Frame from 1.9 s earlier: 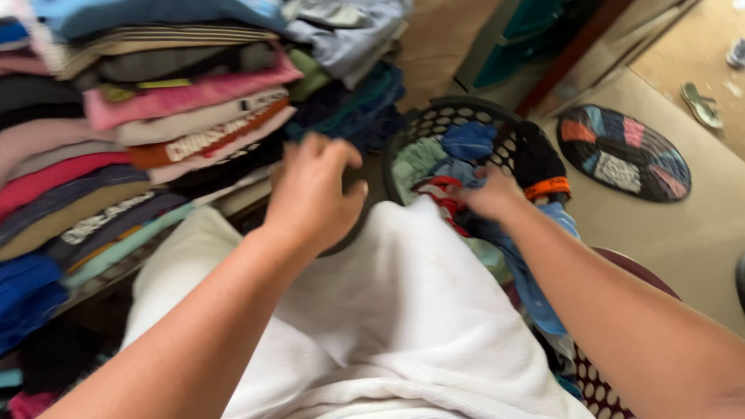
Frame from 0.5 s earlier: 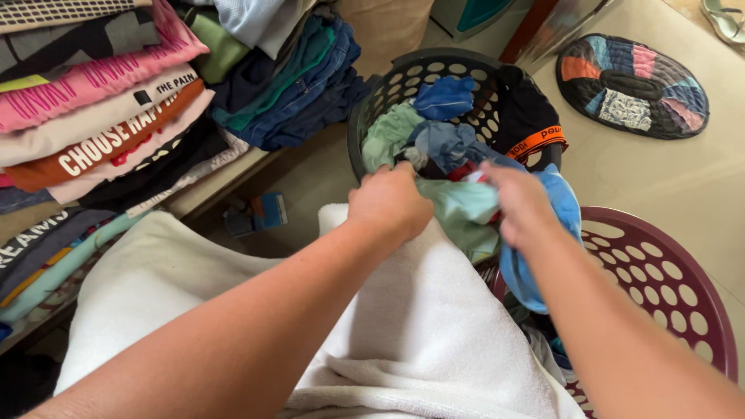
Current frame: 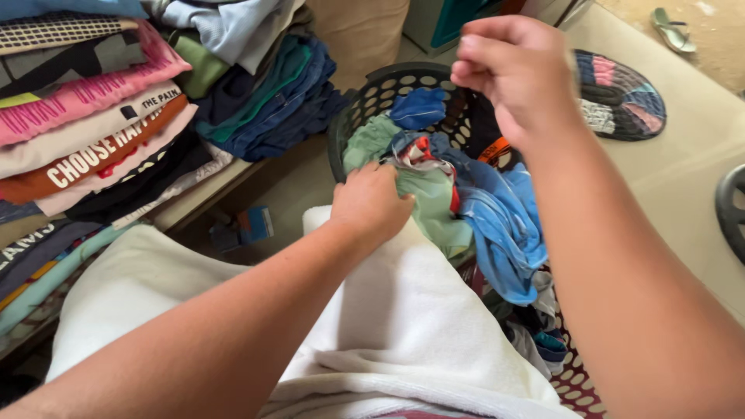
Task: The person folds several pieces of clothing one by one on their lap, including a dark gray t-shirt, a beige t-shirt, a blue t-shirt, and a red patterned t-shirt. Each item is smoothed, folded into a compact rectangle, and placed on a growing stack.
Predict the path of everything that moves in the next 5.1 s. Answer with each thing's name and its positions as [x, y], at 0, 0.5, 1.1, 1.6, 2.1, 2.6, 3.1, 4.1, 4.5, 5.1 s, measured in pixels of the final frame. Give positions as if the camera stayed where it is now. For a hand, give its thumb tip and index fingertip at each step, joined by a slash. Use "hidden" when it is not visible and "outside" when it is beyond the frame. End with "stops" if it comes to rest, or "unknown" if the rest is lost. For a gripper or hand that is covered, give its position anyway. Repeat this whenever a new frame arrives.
red and black patterned jersey: [424, 158] [465, 171] [402, 71] [97, 414] outside outside outside outside outside [250, 359]
left hand: [414, 199]/[397, 180] [403, 208]/[389, 197] [410, 119]/[413, 131] outside/[40, 260] outside outside/[156, 403] outside outside outside outside
right hand: [481, 55]/[482, 47] [455, 155]/[449, 157] outside [292, 208]/[286, 200] [206, 390]/[163, 325] [220, 338]/[206, 280] [276, 262]/[270, 213] [699, 410]/[693, 394] [574, 137]/[573, 105] [596, 306]/[598, 268]

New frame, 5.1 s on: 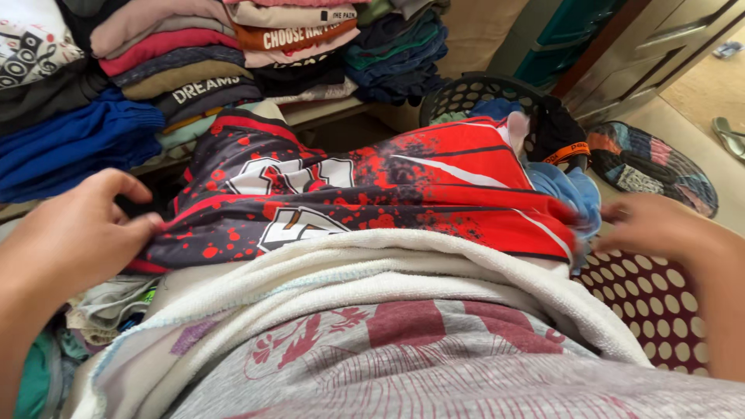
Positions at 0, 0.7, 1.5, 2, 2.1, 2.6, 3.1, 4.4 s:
red and black patterned jersey: [361, 196] [364, 200] [392, 207] [384, 203] [384, 202] [385, 186] [417, 204] [321, 224]
left hand: [153, 225]/[132, 207] [215, 136]/[202, 133] [320, 189]/[309, 147] [337, 207]/[333, 170] [332, 206]/[328, 192] [380, 227]/[372, 196] [454, 262]/[490, 221] [384, 227]/[370, 215]
right hand: [594, 239]/[599, 220] [501, 160]/[495, 171] [548, 205]/[546, 231] [590, 169]/[589, 180] [578, 147]/[584, 160] [552, 113]/[542, 114] [613, 144]/[594, 146] [456, 206]/[484, 219]

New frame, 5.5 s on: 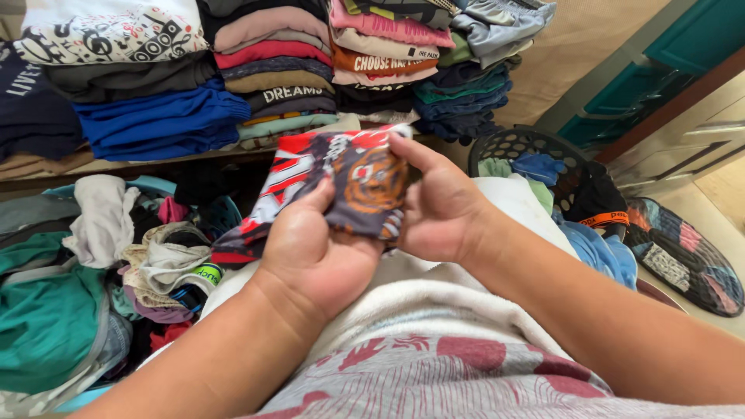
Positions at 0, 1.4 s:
red and black patterned jersey: [332, 186] outside
left hand: [326, 174]/[365, 160] [97, 11]/[70, 3]
right hand: [393, 151]/[365, 176] [182, 3]/outside

